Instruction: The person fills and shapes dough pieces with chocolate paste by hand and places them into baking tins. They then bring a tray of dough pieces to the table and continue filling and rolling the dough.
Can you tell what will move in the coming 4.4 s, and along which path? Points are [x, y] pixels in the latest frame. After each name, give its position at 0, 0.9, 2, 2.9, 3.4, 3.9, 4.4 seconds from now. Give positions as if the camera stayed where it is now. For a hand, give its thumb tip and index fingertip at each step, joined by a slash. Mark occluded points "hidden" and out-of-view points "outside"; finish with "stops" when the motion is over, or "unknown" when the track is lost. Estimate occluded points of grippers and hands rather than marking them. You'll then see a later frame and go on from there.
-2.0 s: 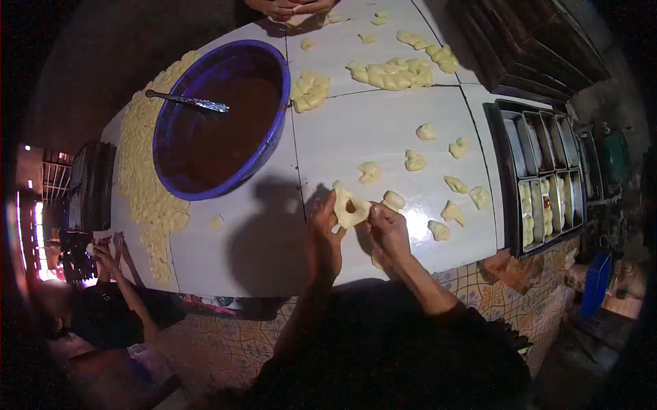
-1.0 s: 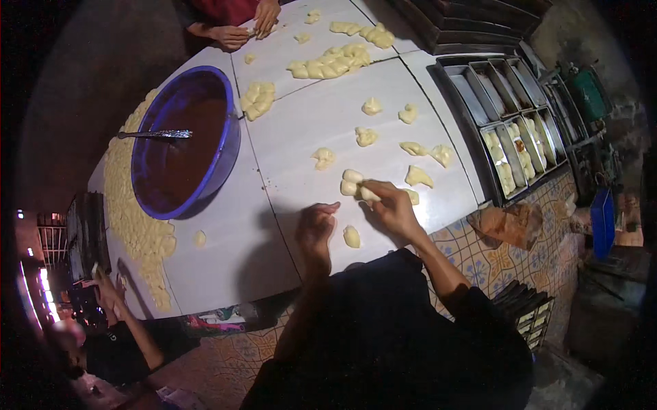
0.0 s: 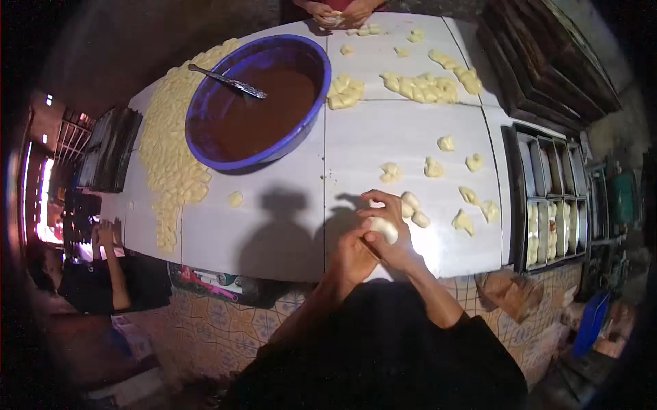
pale dough piece: [420, 218] [420, 218] [420, 218] [479, 216] [505, 214] [529, 185] [529, 185]
pair of filled dough rolls: [408, 204] [408, 204] [408, 204] [407, 202] [510, 198] [528, 172] [528, 172]
pale dough piece: [382, 230] [350, 195] [404, 238] [476, 224] [510, 216] [533, 184] [533, 184]
pale dough piece: [388, 256] [388, 256] [388, 256] [360, 258] [390, 261] [422, 264] [423, 230]
left hand: [362, 219]/[377, 213] [297, 168]/[344, 176] [396, 254]/[393, 226] [371, 236]/[379, 235] [390, 224]/[401, 234] [403, 227]/[421, 220] [414, 231]/[411, 221]
right hand: [362, 236]/[358, 212] [375, 189]/[356, 187] [409, 238]/[404, 221] [410, 205]/[411, 193] [524, 196]/[513, 184] [494, 212]/[496, 194] [422, 229]/[415, 215]

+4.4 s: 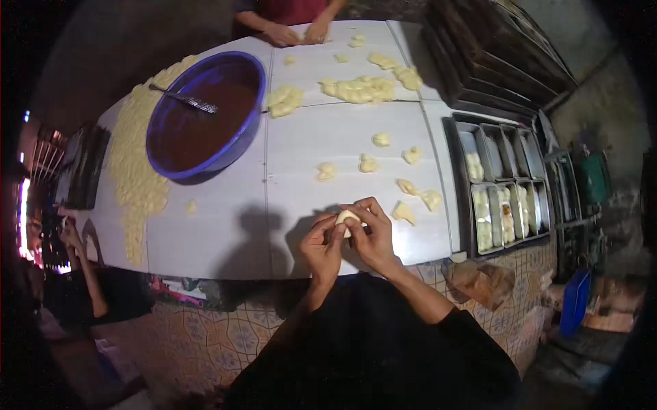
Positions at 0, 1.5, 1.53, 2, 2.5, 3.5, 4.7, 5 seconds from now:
pale dough piece: [348, 220] [306, 206] [306, 210] [332, 240] [349, 225] stops
pale dough piece: [403, 212] [403, 212] [403, 212] [403, 212] [403, 212] [311, 222] [225, 121] [236, 125]
left hand: [343, 223]/[339, 214] [312, 217]/[309, 200] [313, 217]/[311, 202] [333, 236]/[329, 225] [298, 227]/[299, 223] [305, 219]/[307, 218] [213, 98]/[230, 122] [224, 99]/[237, 128]
right hand: [347, 219]/[341, 207] [321, 218]/[312, 204] [323, 215]/[316, 201] [334, 224]/[333, 204] [409, 215]/[415, 203] [308, 216]/[306, 206] [303, 212]/[308, 168] [311, 194]/[317, 166]

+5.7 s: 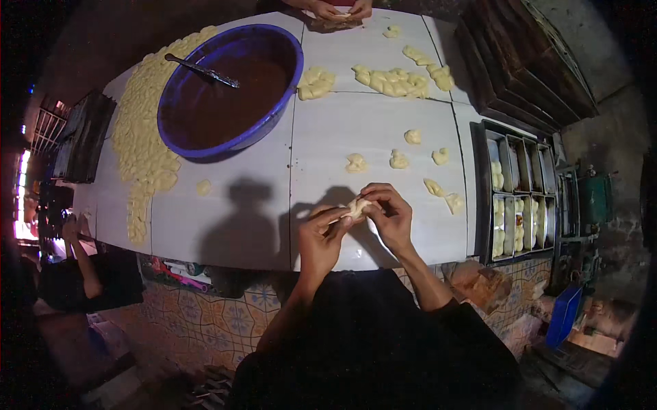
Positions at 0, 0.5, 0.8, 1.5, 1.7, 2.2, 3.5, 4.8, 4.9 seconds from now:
pale dough piece: [357, 207] [372, 249] [389, 216] [374, 208] stops
pale dough piece: [398, 159] [398, 159] [398, 159] [398, 159] [398, 154] [337, 204] [334, 191] [394, 223] [394, 223]
left hand: [346, 216]/[349, 206] [371, 247]/[371, 226] [347, 219]/[345, 210] [321, 221]/[319, 216] [333, 217]/[331, 209] [335, 203]/[335, 198] [339, 200]/[332, 178] [351, 215]/[351, 207] [354, 216]/[355, 206]
right hand: [364, 205]/[363, 197] [372, 245]/[362, 223] [388, 227]/[378, 210] [375, 208]/[377, 175] [390, 164]/[390, 152] [343, 190]/[340, 177] [346, 206]/[341, 190] [425, 197]/[421, 180] [417, 197]/[413, 181]

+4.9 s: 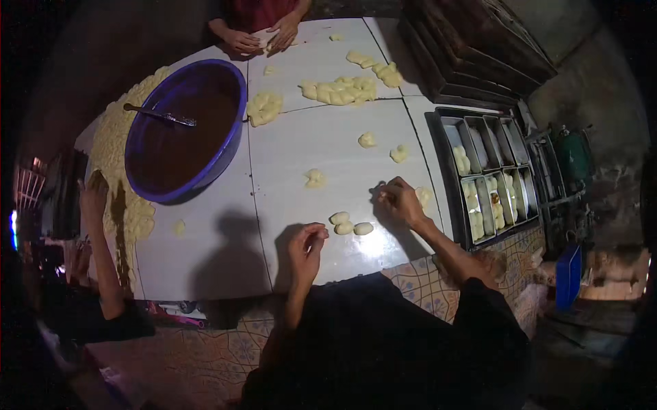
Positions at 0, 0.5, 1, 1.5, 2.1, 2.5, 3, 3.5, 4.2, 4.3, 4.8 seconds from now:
pale dough piece: [344, 229] [344, 229] [344, 229] [344, 229] [344, 229] [344, 229] [344, 229] [344, 229] [413, 210] [471, 197] [472, 163]
pale dough piece: [340, 218] [340, 218] [340, 218] [340, 218] [340, 218] [340, 218] [340, 218] [340, 218] [423, 202] [482, 194] [481, 160]
pale dough piece: [363, 229] [363, 229] [363, 229] [363, 229] [363, 229] [363, 229] [363, 229] [353, 228] [426, 221] [480, 208] [474, 188]
pale dough piece: [386, 193] [296, 220] [187, 133] [274, 183] [312, 237] [346, 247] [354, 220] [344, 219] [443, 218] [497, 209] [487, 188]
left hand: [319, 231]/[318, 221] [292, 226]/[298, 219] [194, 121]/[204, 133] [236, 173]/[266, 170] [315, 222]/[317, 227] [347, 253]/[342, 230] [284, 241]/[284, 238] [283, 242]/[284, 238] [275, 243]/[279, 240] [281, 240]/[285, 238] [299, 236]/[293, 233]
right hand: [381, 199]/[374, 184] [296, 220]/[285, 210] [289, 228]/[296, 173] [300, 191]/[292, 192] [322, 229]/[317, 222] [354, 250]/[341, 226] [365, 236]/[357, 208] [363, 228]/[352, 207] [418, 189]/[396, 194] [478, 188]/[460, 186] [455, 121]/[450, 126]

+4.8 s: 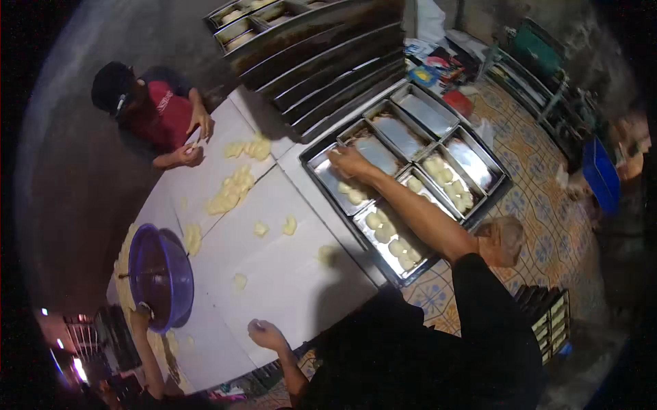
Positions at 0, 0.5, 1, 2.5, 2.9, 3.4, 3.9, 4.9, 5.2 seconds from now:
pale dough piece: [330, 215] [311, 179] [280, 209] hidden hidden hidden hidden hidden hidden
pale dough piece: [333, 207] [311, 173] [281, 204] hidden hidden hidden hidden hidden hidden
pale dough piece: [331, 247] [310, 232] [290, 217] hidden hidden hidden hidden hidden hidden
pale dough piece: [337, 244] [313, 228] [292, 213] hidden hidden hidden hidden hidden hidden
pale dough piece: [327, 254] [327, 254] [275, 311] [216, 316] [239, 334] [253, 320] stops
pale dough piece: [239, 281] [239, 281] [239, 281] [239, 281] [239, 281] [239, 281] [239, 289] [159, 281] [175, 282]
left hand: [259, 321]/[255, 320] [264, 321]/[261, 319] [270, 321]/[267, 308] [197, 322]/[214, 309] [236, 330]/[243, 327] [242, 333]/[226, 323] [253, 324]/[248, 315] [156, 271]/[175, 277] [160, 281]/[182, 281]
right hand: [326, 154]/[328, 160] [332, 187]/[325, 174] [276, 314]/[270, 301] [229, 319]/[224, 309] [235, 333]/[231, 328] [256, 322]/[244, 313] [239, 290]/[235, 285] [216, 314]/[216, 281] [226, 297]/[228, 280]

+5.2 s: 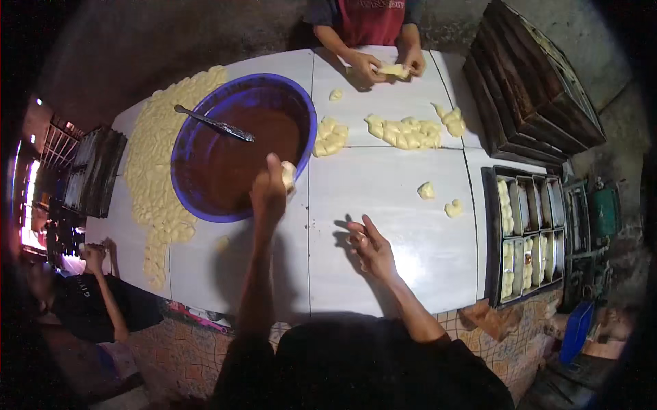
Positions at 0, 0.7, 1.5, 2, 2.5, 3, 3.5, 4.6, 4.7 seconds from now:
pale dough piece: [287, 175] [358, 281] [362, 258] stops
pale dough piece: [426, 191] [426, 191] [426, 191] [410, 195] [354, 276] [233, 168] [324, 250] [384, 267] [383, 269]
left hand: [270, 160]/[283, 177] [354, 276]/[355, 268] [329, 271]/[327, 266] [335, 264]/[337, 257] [347, 269]/[348, 263] [247, 157]/[249, 176] [275, 230]/[320, 223] [357, 280]/[351, 261] [357, 279]/[352, 262]
right hand: [356, 235]/[355, 214] [361, 275]/[358, 264] [365, 261]/[358, 246] [407, 196]/[406, 188] [358, 260]/[341, 256] [332, 274]/[333, 225] [346, 243]/[337, 242] [381, 272]/[387, 239] [384, 273]/[389, 239]

